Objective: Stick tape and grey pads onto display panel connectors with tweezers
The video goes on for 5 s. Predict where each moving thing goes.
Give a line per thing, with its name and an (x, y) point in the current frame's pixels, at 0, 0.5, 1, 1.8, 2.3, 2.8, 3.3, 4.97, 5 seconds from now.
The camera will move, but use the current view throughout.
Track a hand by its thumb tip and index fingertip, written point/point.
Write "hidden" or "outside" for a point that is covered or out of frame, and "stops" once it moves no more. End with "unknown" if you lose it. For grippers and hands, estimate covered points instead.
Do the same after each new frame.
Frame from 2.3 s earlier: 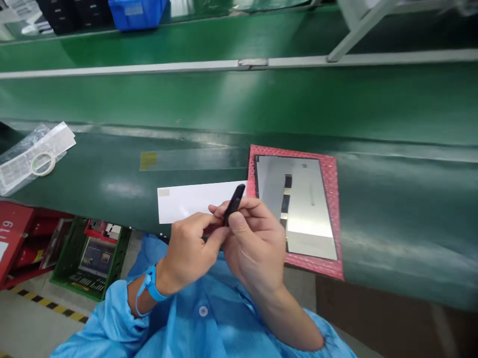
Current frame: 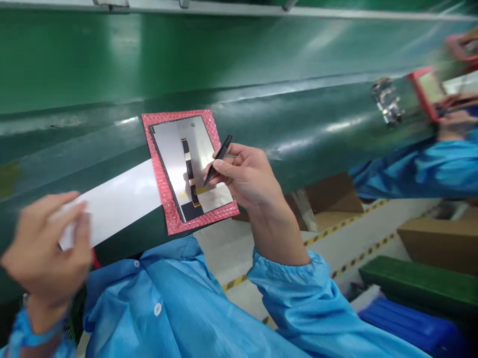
black tweezers: (218, 160) (222, 172) (225, 170) (227, 170) (231, 169) (244, 169) (242, 172) (74, 186) (72, 187)
small yellow tape piece: (200, 190) (207, 200) (208, 201) (206, 202) (206, 201) (202, 203) (201, 203) (196, 210) (196, 210)
left hand: (85, 221)/(87, 195) (192, 221)/(199, 205) (193, 223)/(204, 205) (191, 219)/(202, 204) (191, 218)/(201, 204) (189, 218)/(203, 202) (200, 226)/(201, 203) (74, 235)/(62, 212) (74, 235)/(61, 212)
right hand: (203, 162)/(213, 161) (205, 175)/(214, 174) (211, 176)/(222, 179) (212, 177)/(224, 178) (212, 179)/(226, 178) (224, 170)/(235, 173) (228, 171)/(236, 173) (67, 194)/(69, 189) (67, 195)/(68, 190)

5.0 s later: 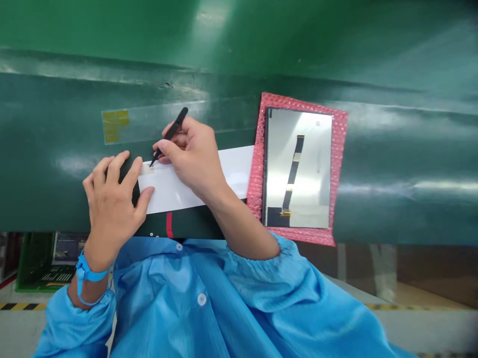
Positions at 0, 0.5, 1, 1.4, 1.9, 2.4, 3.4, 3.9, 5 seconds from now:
black tweezers: (170, 136) (218, 119) (457, 160) (406, 168) (398, 172) (380, 173) (380, 172) (381, 172) (392, 178)
grey adhesive pad: (149, 169) (183, 161) (378, 192) (342, 199) (340, 201) (324, 207) (314, 205) (314, 204) (295, 206)
left hand: (149, 187)/(144, 161) (145, 180)/(139, 154) (208, 192)/(226, 167) (274, 211)/(291, 198) (272, 216)/(289, 202) (283, 214)/(300, 201) (285, 211)/(307, 205) (288, 211)/(306, 204) (276, 212)/(297, 203)
right hand: (159, 144)/(165, 138) (214, 102)/(212, 112) (434, 159)/(436, 160) (371, 172)/(399, 163) (361, 171)/(391, 170) (344, 180)/(366, 171) (338, 179)/(372, 168) (339, 178)/(370, 169) (353, 180)/(377, 174)

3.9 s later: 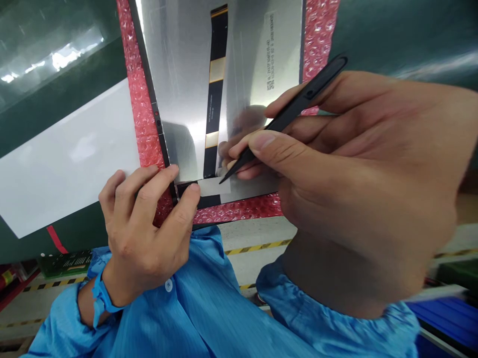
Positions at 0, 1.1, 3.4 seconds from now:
black tweezers: (284, 119) (313, 120) hidden
display panel on pink bubble wrap: (221, 80) (221, 80) outside
left hand: (182, 204)/(197, 193) (175, 205)/(193, 190) outside
right hand: (239, 139)/(258, 121) (263, 135)/(287, 120) unknown

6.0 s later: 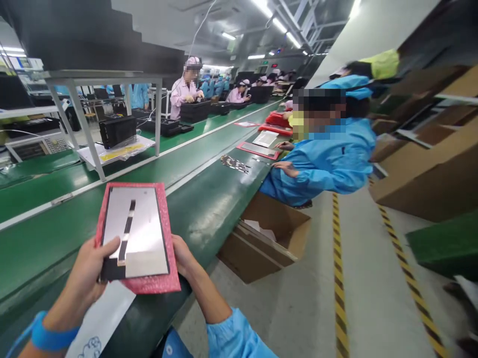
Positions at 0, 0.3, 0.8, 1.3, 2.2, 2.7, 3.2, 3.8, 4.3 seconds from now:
black tweezers: hidden (165, 272) (173, 255) (170, 257) (170, 262) outside outside outside outside
display panel on pink bubble wrap: (136, 234) (127, 277) (140, 264) (144, 273) (144, 287) stops
left hand: (121, 241)/(121, 232) (114, 286)/(113, 278) (139, 305)/(135, 281) outside/(89, 339) outside outside outside outside outside
right hand: (157, 240)/(157, 241) (155, 257)/(154, 268) (154, 264)/(157, 258) (153, 253)/(155, 260) (153, 270)/(161, 273) outside outside outside outside

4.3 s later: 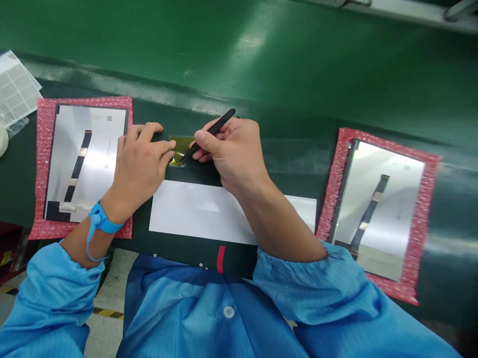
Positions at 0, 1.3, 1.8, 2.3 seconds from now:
black tweezers: (208, 135) outside outside outside
small yellow tape piece: (177, 158) outside outside outside
left hand: (168, 152)/(174, 148) (356, 254)/(382, 244) (352, 256)/(395, 251) (350, 256)/(383, 248)
right hand: (189, 134)/(200, 136) outside outside outside

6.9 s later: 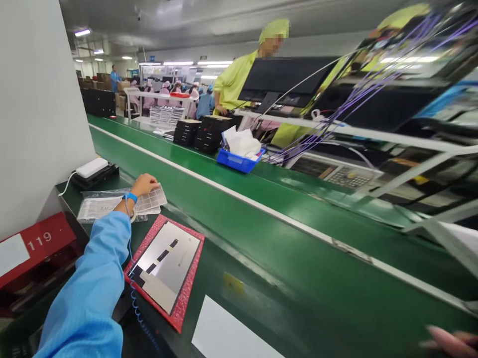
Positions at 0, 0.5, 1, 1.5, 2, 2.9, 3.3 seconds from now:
black tweezers: hidden (293, 251) outside outside outside outside outside
sheet of grey pads: (127, 204) (184, 165) (356, 247) outside (262, 350) stops
left hand: (160, 182)/(157, 182) (179, 133)/(172, 128) (290, 178)/(262, 164) (223, 314)/(217, 279) outside outside outside

